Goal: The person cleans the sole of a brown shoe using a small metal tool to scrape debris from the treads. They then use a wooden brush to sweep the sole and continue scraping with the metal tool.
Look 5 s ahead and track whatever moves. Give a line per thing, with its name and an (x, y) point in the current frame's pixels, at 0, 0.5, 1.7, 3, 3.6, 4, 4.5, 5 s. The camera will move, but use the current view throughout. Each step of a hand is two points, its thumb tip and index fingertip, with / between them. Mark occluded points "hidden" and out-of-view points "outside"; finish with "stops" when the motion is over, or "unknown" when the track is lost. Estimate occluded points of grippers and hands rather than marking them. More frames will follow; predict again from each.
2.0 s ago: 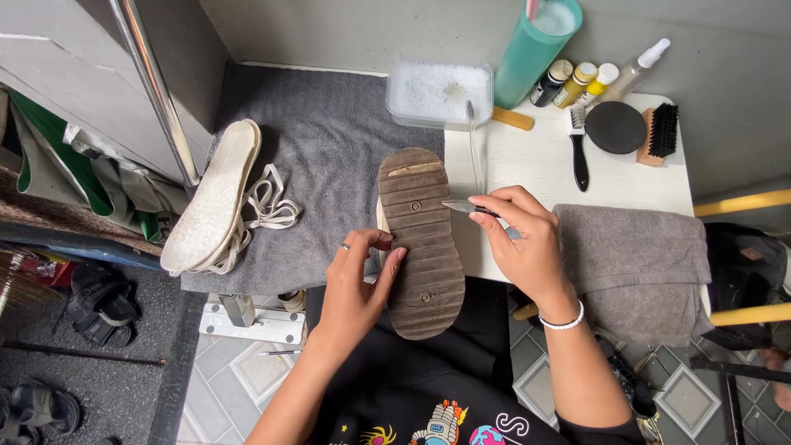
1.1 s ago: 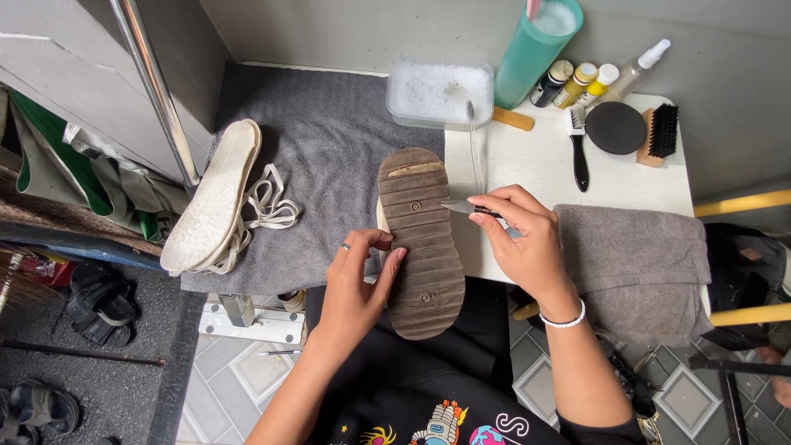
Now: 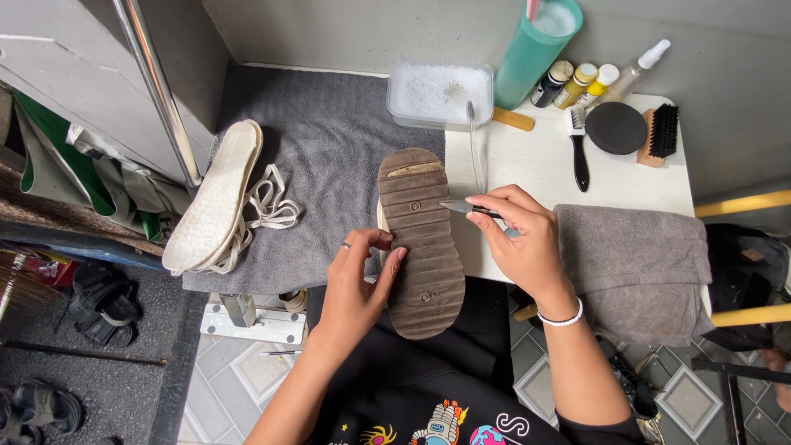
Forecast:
small black-handled metal snips: (467, 208) (473, 208) (467, 205) (470, 195) (465, 191) stops
right hand: (472, 209)/(465, 200) (475, 213)/(469, 201) (470, 208)/(462, 198) (473, 199)/(466, 187) (469, 192)/(459, 185) stops

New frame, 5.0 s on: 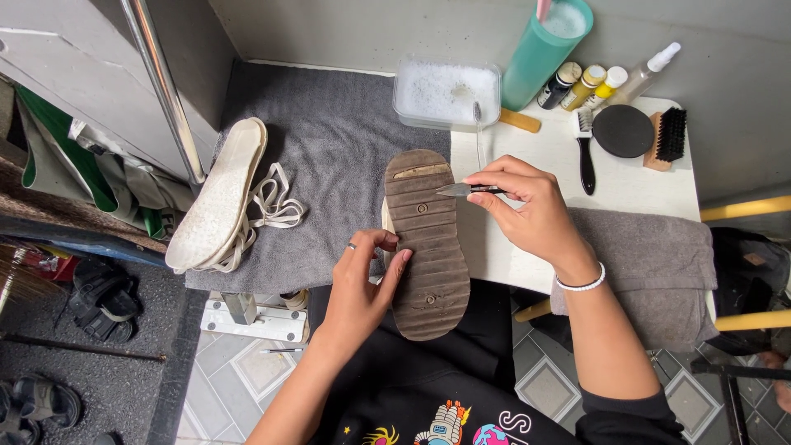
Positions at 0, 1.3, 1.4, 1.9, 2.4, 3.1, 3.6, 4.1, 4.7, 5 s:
small black-handled metal snips: (468, 189) (468, 190) (468, 190) (471, 187) (467, 189) (469, 188) (465, 187) (468, 196) (459, 229) (464, 228)
right hand: (473, 192)/(462, 184) (471, 192)/(459, 185) (470, 193)/(459, 186) (475, 193)/(465, 183) (469, 193)/(459, 185) (472, 191)/(461, 184) (466, 187)/(457, 182) (468, 198)/(459, 192) (456, 236)/(462, 209) (460, 229)/(463, 219)

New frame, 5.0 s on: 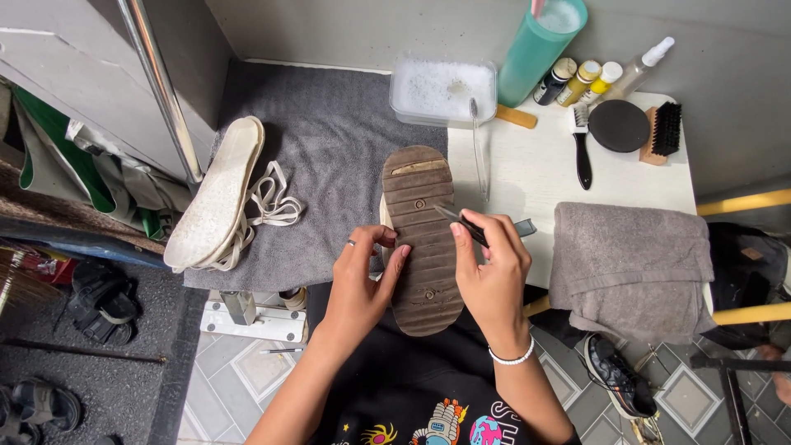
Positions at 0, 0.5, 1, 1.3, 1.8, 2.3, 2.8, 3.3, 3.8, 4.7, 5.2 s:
small black-handled metal snips: (462, 222) (458, 227) (475, 224) (475, 224) (482, 228) (469, 248) (466, 243) (464, 243) (465, 243) (476, 244) (483, 251)
left hand: (403, 248)/(392, 239) (403, 247)/(393, 238) (402, 248)/(392, 239) (403, 249)/(391, 240) (402, 249)/(391, 240) (403, 254)/(392, 243) (402, 257)/(394, 244) (403, 256)/(393, 244) (403, 255)/(394, 245) (404, 256)/(395, 246) (427, 259)/(436, 252)
right hand: (458, 224)/(461, 213) (451, 228)/(456, 219) (470, 226)/(475, 217) (471, 226)/(475, 217) (480, 229)/(482, 217) (471, 249)/(463, 239) (468, 244)/(460, 237) (466, 245)/(457, 238) (468, 246)/(459, 238) (478, 250)/(470, 242) (482, 257)/(475, 244)

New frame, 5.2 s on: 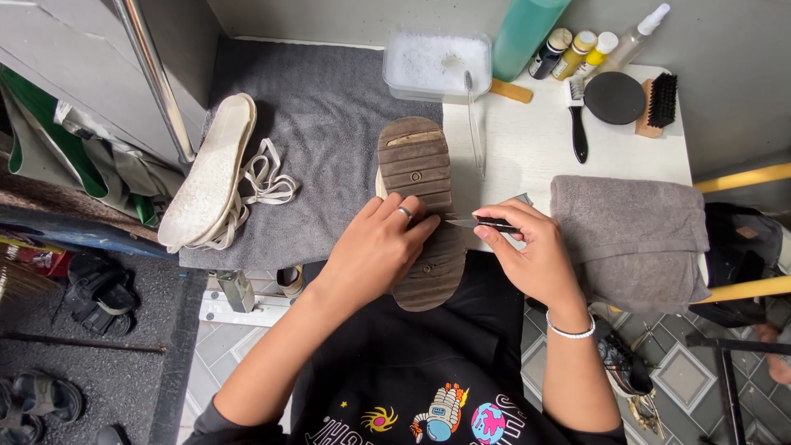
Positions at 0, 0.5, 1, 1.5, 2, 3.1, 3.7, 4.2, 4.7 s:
small black-handled metal snips: (478, 222) (480, 227) (476, 224) (465, 229) (472, 219) (452, 217) stops
left hand: (422, 232)/(431, 224) (418, 221)/(419, 223) (425, 219)/(430, 217) (416, 219)/(412, 216) (369, 214)/(371, 220) (400, 261)/(388, 239) stops
right hand: (477, 229)/(470, 215) (480, 234)/(475, 220) (475, 232)/(473, 218) (466, 237)/(461, 223) (475, 226)/(469, 213) (457, 218)/(445, 211) (462, 225)/(452, 217) stops

